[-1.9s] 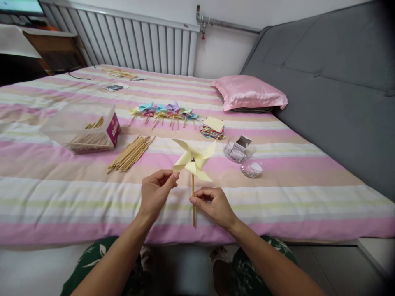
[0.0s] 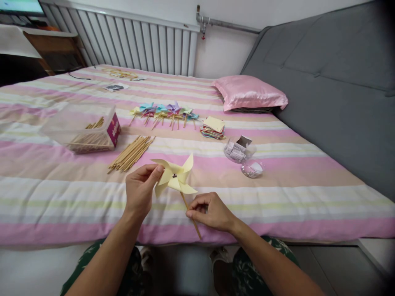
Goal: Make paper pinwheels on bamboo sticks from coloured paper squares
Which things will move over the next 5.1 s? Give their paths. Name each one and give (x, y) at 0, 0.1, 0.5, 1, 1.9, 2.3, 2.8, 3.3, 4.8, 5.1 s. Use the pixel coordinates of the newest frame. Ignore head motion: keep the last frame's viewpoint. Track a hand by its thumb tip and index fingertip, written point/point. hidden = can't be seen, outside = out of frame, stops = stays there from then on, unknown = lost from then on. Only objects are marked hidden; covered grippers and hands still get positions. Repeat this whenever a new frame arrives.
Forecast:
yellow paper pinwheel on a stick: (175, 176) (175, 176) (176, 176) (177, 176) (180, 172) (220, 146) (219, 144) (205, 138) (131, 99) (129, 104)
left hand: (164, 168)/(163, 169) (163, 168)/(164, 169) (175, 177)/(174, 175) (176, 177)/(176, 174) (171, 169)/(177, 167) (201, 196)/(203, 193) (202, 206)/(205, 208) (202, 201)/(202, 206) (132, 128)/(129, 127) (126, 125)/(124, 124)
right hand: (188, 214)/(188, 217) (188, 213)/(188, 216) (188, 212)/(187, 215) (188, 212)/(187, 214) (189, 207)/(188, 209) (207, 178)/(206, 183) (208, 177)/(206, 181) (198, 186)/(195, 185) (199, 179)/(198, 181) (198, 178)/(197, 181)

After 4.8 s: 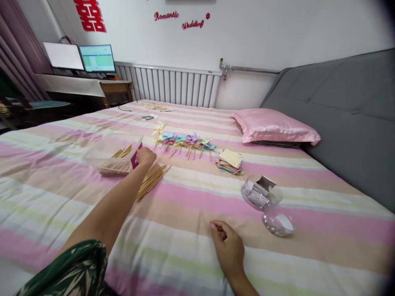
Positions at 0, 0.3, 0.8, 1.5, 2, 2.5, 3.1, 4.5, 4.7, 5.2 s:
bamboo stick: hidden hidden hidden hidden hidden hidden hidden (177, 201) (170, 200) (166, 196)
left hand: (155, 156)/(152, 154) (151, 151)/(150, 150) (153, 151)/(149, 150) (155, 157)/(152, 156) (150, 194)/(150, 193) (144, 194)/(146, 195) (146, 192)/(144, 192) (172, 204)/(171, 207) (165, 202)/(165, 204) (160, 200)/(160, 203)
right hand: (212, 225)/(211, 225) (212, 223)/(211, 225) (212, 223)/(210, 224) (213, 223)/(211, 225) (215, 226)/(213, 225) (216, 226)/(213, 227) (215, 225)/(213, 227) (216, 223)/(214, 223) (215, 219)/(213, 221) (229, 168)/(229, 164)

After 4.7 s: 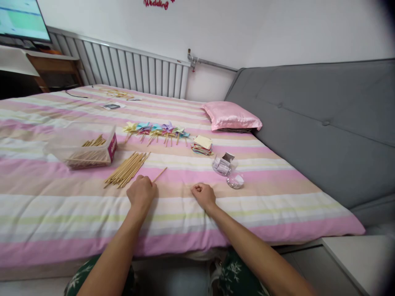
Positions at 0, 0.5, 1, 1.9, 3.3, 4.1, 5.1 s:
bamboo stick: (154, 181) (150, 178) (150, 176) (149, 177) (149, 178) (148, 177) (141, 180)
yellow paper square: (203, 141) (203, 141) (197, 140) (197, 138) (197, 139) (205, 134) (186, 194)
left hand: (151, 182)/(150, 185) (146, 182)/(145, 185) (146, 178)/(146, 185) (145, 180)/(146, 186) (145, 181)/(146, 186) (143, 179)/(145, 186) (168, 180)/(165, 172)
right hand: (193, 189)/(192, 191) (202, 150)/(201, 147) (197, 140)/(200, 139) (192, 141)/(198, 141) (196, 143)/(200, 142) (202, 137)/(203, 138) (196, 186)/(198, 176)

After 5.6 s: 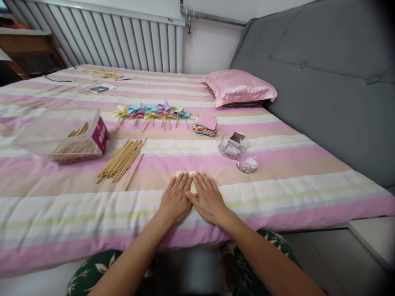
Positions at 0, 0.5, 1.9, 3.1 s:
yellow paper square: (190, 183) (193, 184) (147, 154) (187, 169)
left hand: (194, 194)/(192, 178) (200, 200)/(191, 175) (145, 159)/(152, 154) (181, 182)/(186, 166)

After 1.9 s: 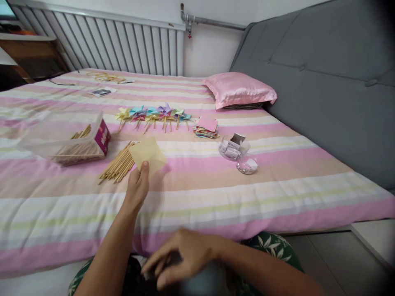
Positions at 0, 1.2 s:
yellow paper square: (148, 155) (188, 171)
left hand: (147, 161)/(154, 156) (182, 183)/(187, 167)
right hand: (158, 282)/(143, 266) outside

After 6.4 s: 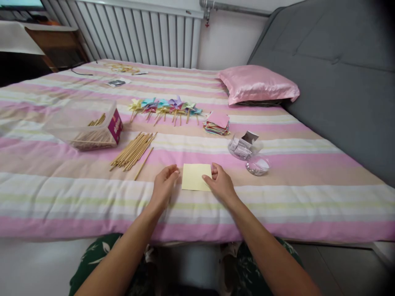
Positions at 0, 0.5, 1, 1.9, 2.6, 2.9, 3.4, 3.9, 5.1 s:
yellow paper square: (196, 177) (195, 180) (192, 188) (184, 172) (187, 186) (188, 185) (184, 177) (187, 182) (190, 188)
left hand: (180, 172)/(178, 167) (186, 175)/(188, 167) (192, 181)/(191, 180) (178, 169)/(179, 166) (188, 179)/(190, 182) (188, 180)/(190, 181) (184, 174)/(186, 173) (184, 174)/(186, 174) (190, 182)/(192, 183)
right hand: (205, 175)/(211, 163) (208, 174)/(211, 163) (204, 178)/(206, 167) (198, 190)/(190, 179) (204, 192)/(198, 192) (206, 184)/(201, 176) (200, 182)/(202, 172) (202, 182)/(203, 171) (206, 178)/(208, 165)

